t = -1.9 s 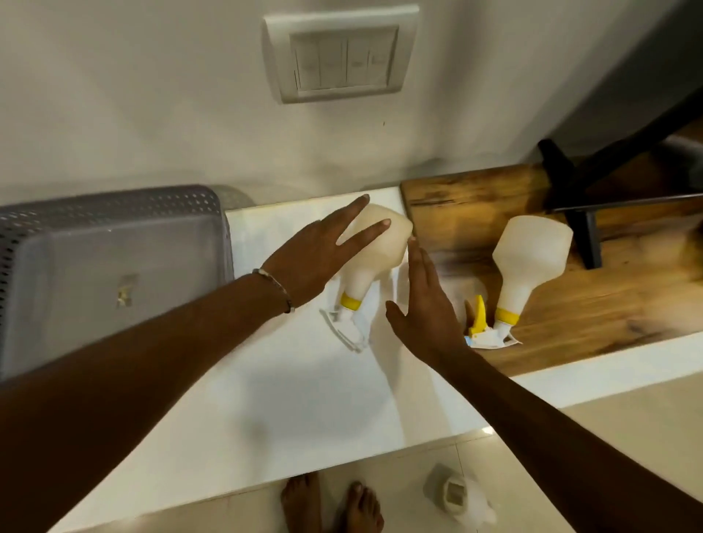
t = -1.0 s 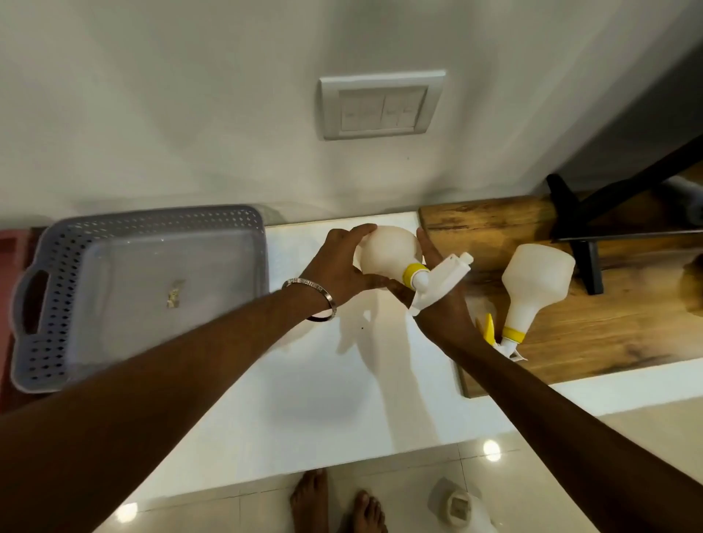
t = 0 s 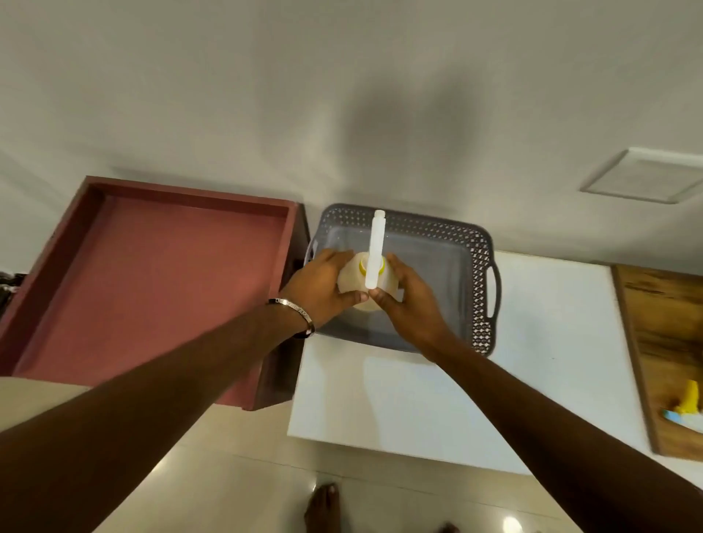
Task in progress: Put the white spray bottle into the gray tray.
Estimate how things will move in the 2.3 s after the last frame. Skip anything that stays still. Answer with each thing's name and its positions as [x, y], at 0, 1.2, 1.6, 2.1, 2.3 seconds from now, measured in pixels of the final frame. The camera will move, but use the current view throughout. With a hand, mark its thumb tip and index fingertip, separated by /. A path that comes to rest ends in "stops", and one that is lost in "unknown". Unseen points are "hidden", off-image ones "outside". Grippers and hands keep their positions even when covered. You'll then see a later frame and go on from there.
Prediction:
white spray bottle with white nozzle and yellow collar: [368, 277] [336, 295] stops
left hand: [369, 296]/[361, 257] [335, 307]/[324, 269] [344, 325]/[312, 271] [471, 424]/[411, 338] [584, 443]/[515, 344]
right hand: [371, 290]/[391, 256] [334, 309]/[357, 276] [372, 317]/[395, 279] [532, 390]/[554, 337] [632, 422]/[659, 369]

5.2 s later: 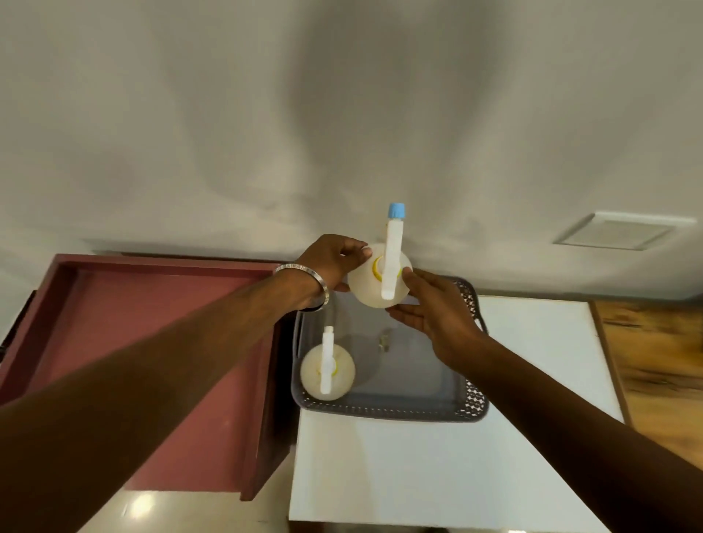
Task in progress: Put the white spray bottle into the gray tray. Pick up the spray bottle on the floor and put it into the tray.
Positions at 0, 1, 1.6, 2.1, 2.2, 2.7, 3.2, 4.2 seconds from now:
white spray bottle with yellow trigger and blue nozzle: [381, 273] [338, 301] stops
left hand: [368, 247]/[371, 249] [321, 290]/[326, 280] [314, 289]/[322, 272] [258, 332]/[253, 292] [237, 367]/[228, 325] outside outside outside
right hand: [405, 271]/[397, 271] [352, 296]/[354, 291] [358, 297]/[366, 293] [368, 332]/[378, 309] [367, 354]/[376, 326] outside outside outside

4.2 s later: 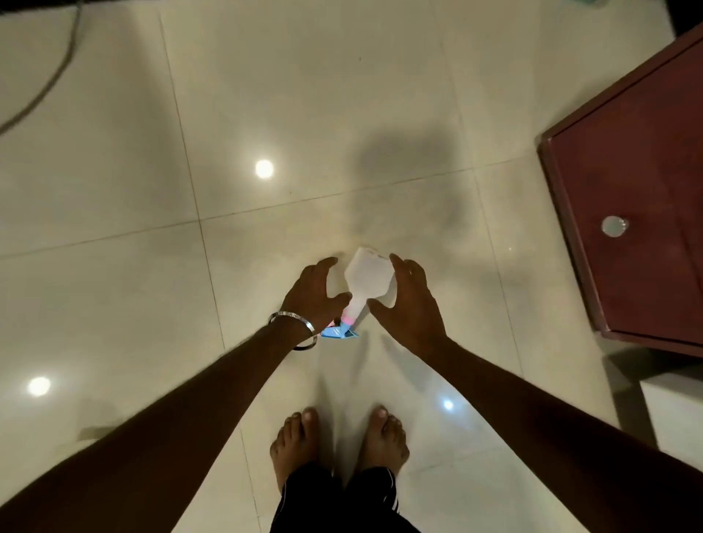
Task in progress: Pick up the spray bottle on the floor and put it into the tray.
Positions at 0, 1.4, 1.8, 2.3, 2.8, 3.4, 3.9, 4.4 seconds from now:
spray bottle with blue head and pink collar: [365, 284] [489, 281] outside hidden hidden outside outside outside
left hand: [347, 296]/[333, 258] [454, 260]/[492, 213] unknown
right hand: [369, 303]/[395, 257] [554, 226]/[508, 247] outside unknown

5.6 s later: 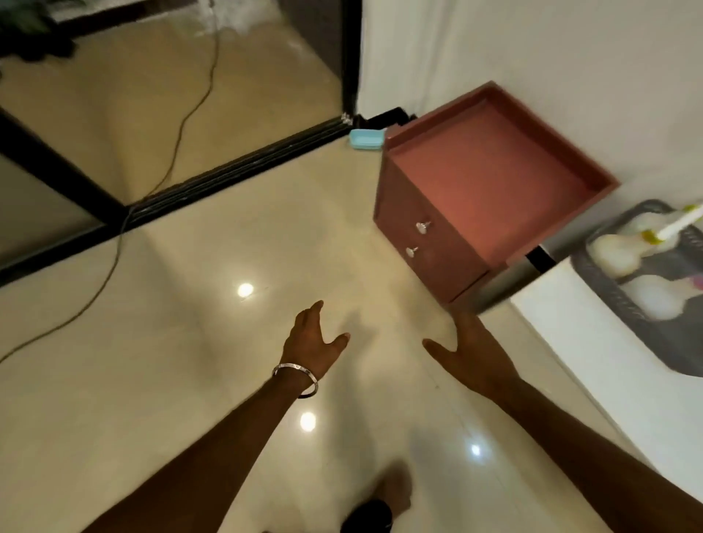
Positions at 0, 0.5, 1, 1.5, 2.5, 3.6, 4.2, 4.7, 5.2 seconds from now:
spray bottle with pink head and blue collar: hidden [225, 470] [225, 470] [225, 470] [213, 467] [314, 393] [502, 302] outside outside
left hand: [347, 334]/[319, 300] [96, 455]/[62, 434] outside [111, 510]/[91, 503] [77, 505]/[109, 505] [264, 458]/[269, 397] [523, 308]/[527, 261] outside outside
right hand: [425, 340]/[448, 302] [189, 427]/[215, 369] [49, 511]/[71, 453] [132, 510]/[142, 472] [133, 478]/[112, 478] [269, 448]/[288, 404] [542, 306]/[570, 277] outside outside

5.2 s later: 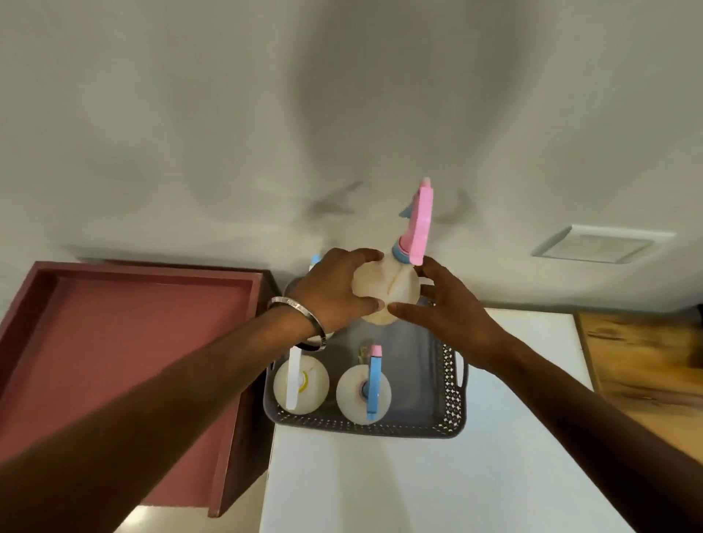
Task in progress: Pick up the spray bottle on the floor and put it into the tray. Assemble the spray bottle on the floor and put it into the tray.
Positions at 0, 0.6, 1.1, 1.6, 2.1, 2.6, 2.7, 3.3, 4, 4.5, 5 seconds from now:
spray bottle with pink head and blue collar: [389, 284] [373, 318] [369, 318] [368, 319] stops
left hand: [385, 299]/[380, 250] [366, 338]/[367, 321] [372, 345]/[369, 320] [375, 340]/[369, 320] [358, 308]/[349, 289] [453, 492]/[418, 426] outside/[449, 518] outside outside outside outside
right hand: [389, 308]/[400, 258] [370, 340]/[370, 305] [366, 340]/[365, 305] [365, 342]/[369, 301] [406, 344]/[409, 299] [514, 520]/[530, 455] outside/[567, 525] outside outside outside outside

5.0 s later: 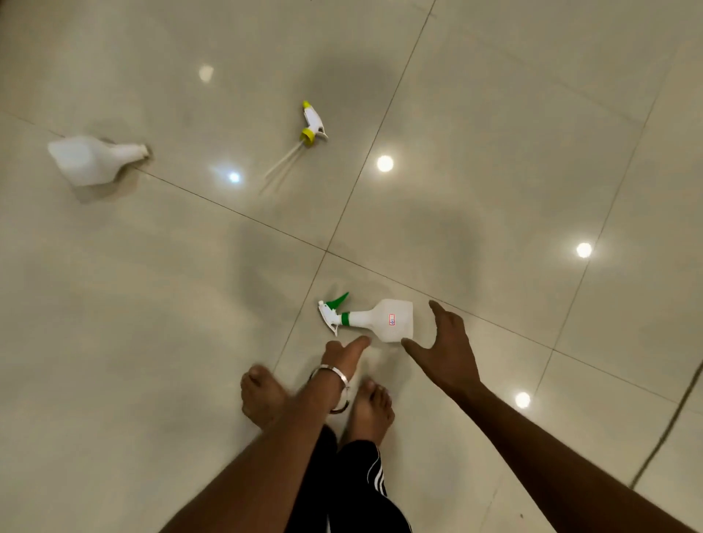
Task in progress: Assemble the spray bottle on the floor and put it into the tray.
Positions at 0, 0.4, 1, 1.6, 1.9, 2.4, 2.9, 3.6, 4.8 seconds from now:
white spray bottle with green trigger: [381, 320] [380, 318] [370, 309] [160, 254] outside hidden hidden hidden outside
left hand: [371, 336]/[353, 350] [376, 326]/[379, 335] [350, 312]/[360, 309] [100, 260]/[131, 247] outside unknown
right hand: [403, 340]/[433, 303] [374, 323]/[403, 294] [369, 309]/[377, 285] [128, 244]/[131, 199] outside unknown

